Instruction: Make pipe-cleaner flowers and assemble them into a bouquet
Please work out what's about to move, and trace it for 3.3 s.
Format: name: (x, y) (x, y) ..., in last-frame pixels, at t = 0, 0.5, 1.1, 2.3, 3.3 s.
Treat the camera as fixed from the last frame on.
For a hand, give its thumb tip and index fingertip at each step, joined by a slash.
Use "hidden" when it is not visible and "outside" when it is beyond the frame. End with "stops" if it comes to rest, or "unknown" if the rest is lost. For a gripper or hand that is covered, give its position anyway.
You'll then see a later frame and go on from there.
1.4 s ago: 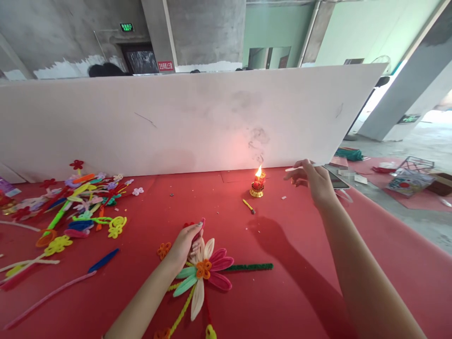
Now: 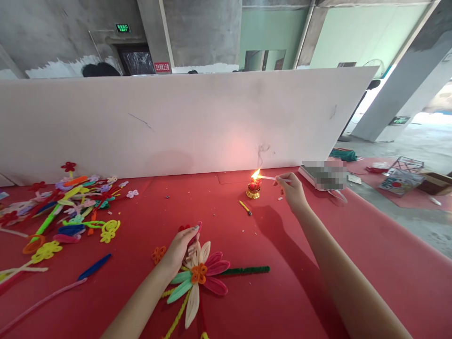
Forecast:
translucent hot glue stick: (269, 178) (269, 178) (269, 178) (270, 178) (281, 183)
right hand: (276, 177)/(279, 181) (276, 177)/(279, 181) (275, 177)/(278, 182) (276, 177)/(278, 182) (295, 182)/(298, 191)

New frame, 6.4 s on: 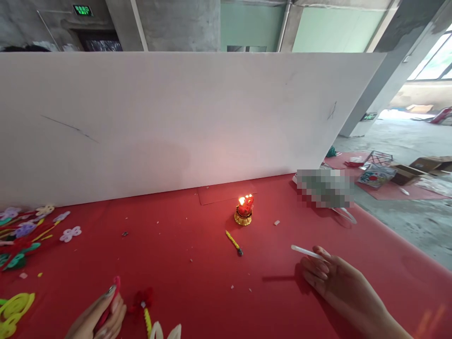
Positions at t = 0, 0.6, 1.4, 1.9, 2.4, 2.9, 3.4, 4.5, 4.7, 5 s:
left hand: (121, 281)/(105, 317) (124, 286)/(107, 319) (125, 291)/(108, 319) (122, 287)/(109, 317) (123, 289)/(112, 313) (119, 281)/(110, 310) (119, 282)/(112, 310) unknown

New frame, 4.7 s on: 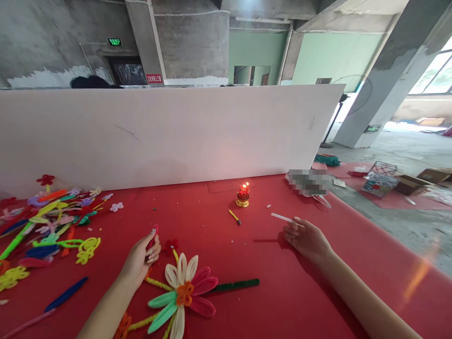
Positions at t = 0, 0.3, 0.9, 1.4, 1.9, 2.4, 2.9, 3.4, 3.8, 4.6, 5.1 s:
translucent hot glue stick: (284, 218) (285, 218) (308, 214) (303, 216) (300, 217) (299, 218) (299, 219) (299, 218) (298, 219) (269, 188) (259, 183)
right hand: (294, 219)/(302, 225) (294, 219)/(302, 226) (316, 221)/(325, 230) (312, 223)/(321, 232) (309, 223)/(317, 231) (307, 223)/(317, 231) (307, 224)/(317, 232) (306, 223)/(317, 232) (308, 224)/(319, 234) (277, 189)/(281, 191) (267, 181)/(270, 182)

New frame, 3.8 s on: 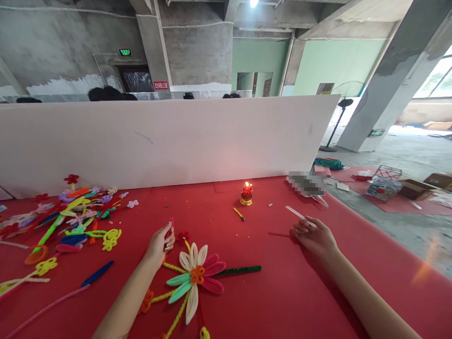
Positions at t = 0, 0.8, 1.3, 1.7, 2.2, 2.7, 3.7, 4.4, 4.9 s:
translucent hot glue stick: (297, 215) (270, 187) (262, 183) (261, 184) (261, 184) (261, 183) (259, 183) (257, 182) (262, 183)
right hand: (305, 219)/(316, 228) (278, 188)/(282, 190) (269, 181)/(272, 182) (269, 182)/(272, 183) (269, 182)/(271, 182) (269, 180)/(271, 181) (264, 179)/(269, 181) (263, 178)/(266, 179) (272, 180)/(278, 185)

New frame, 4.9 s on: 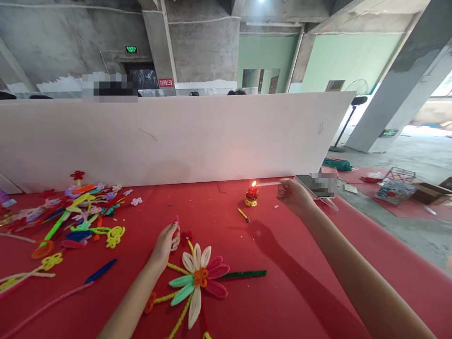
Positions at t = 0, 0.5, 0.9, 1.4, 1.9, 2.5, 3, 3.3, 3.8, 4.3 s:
translucent hot glue stick: (269, 184) (259, 220) (241, 238) (237, 247) (237, 248) (238, 250) (241, 240) (244, 256) (244, 254) (243, 258)
pink pipe-cleaner petal: (176, 222) (210, 235) (220, 245) (221, 249) (223, 250) (224, 250) (216, 239) (178, 222) (185, 231) (203, 251)
multicolored pipe-cleaner flower bouquet with green stem: (201, 278) (201, 278) (201, 278) (201, 278) (201, 278) (201, 278) (201, 278) (201, 278) (203, 250) (206, 241)
left hand: (180, 220)/(178, 231) (209, 236)/(208, 246) (220, 248)/(218, 259) (220, 247)/(213, 266) (222, 249)/(214, 266) (223, 251)/(215, 269) (212, 242)/(208, 258) (178, 222)/(176, 235) (183, 229)/(183, 237) (194, 255)/(204, 245)
right hand: (279, 181)/(286, 186) (266, 222)/(268, 224) (250, 241)/(245, 251) (245, 247)/(248, 263) (245, 249)/(245, 262) (250, 255)/(244, 255) (252, 248)/(250, 250) (242, 266)/(251, 263) (242, 261)/(249, 263) (240, 262)/(248, 266)

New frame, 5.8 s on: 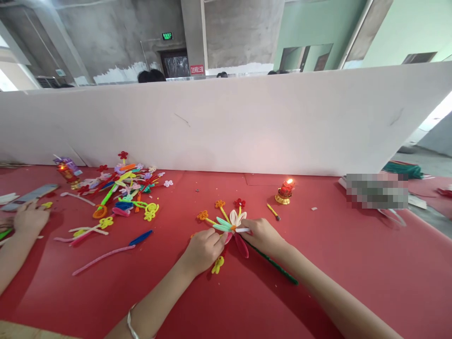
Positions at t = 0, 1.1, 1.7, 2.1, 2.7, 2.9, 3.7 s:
translucent hot glue stick: (243, 230) (241, 234) (242, 237) (242, 222) (245, 217) stops
left hand: (221, 238)/(228, 234) (228, 240)/(227, 244) (227, 238)/(227, 241) (228, 238)/(229, 240) (227, 241)/(232, 238) (227, 242)/(233, 234) (233, 239)/(234, 242)
right hand: (242, 230)/(248, 237) (241, 231)/(241, 237) (240, 230)/(243, 240) (237, 227)/(240, 229) stops

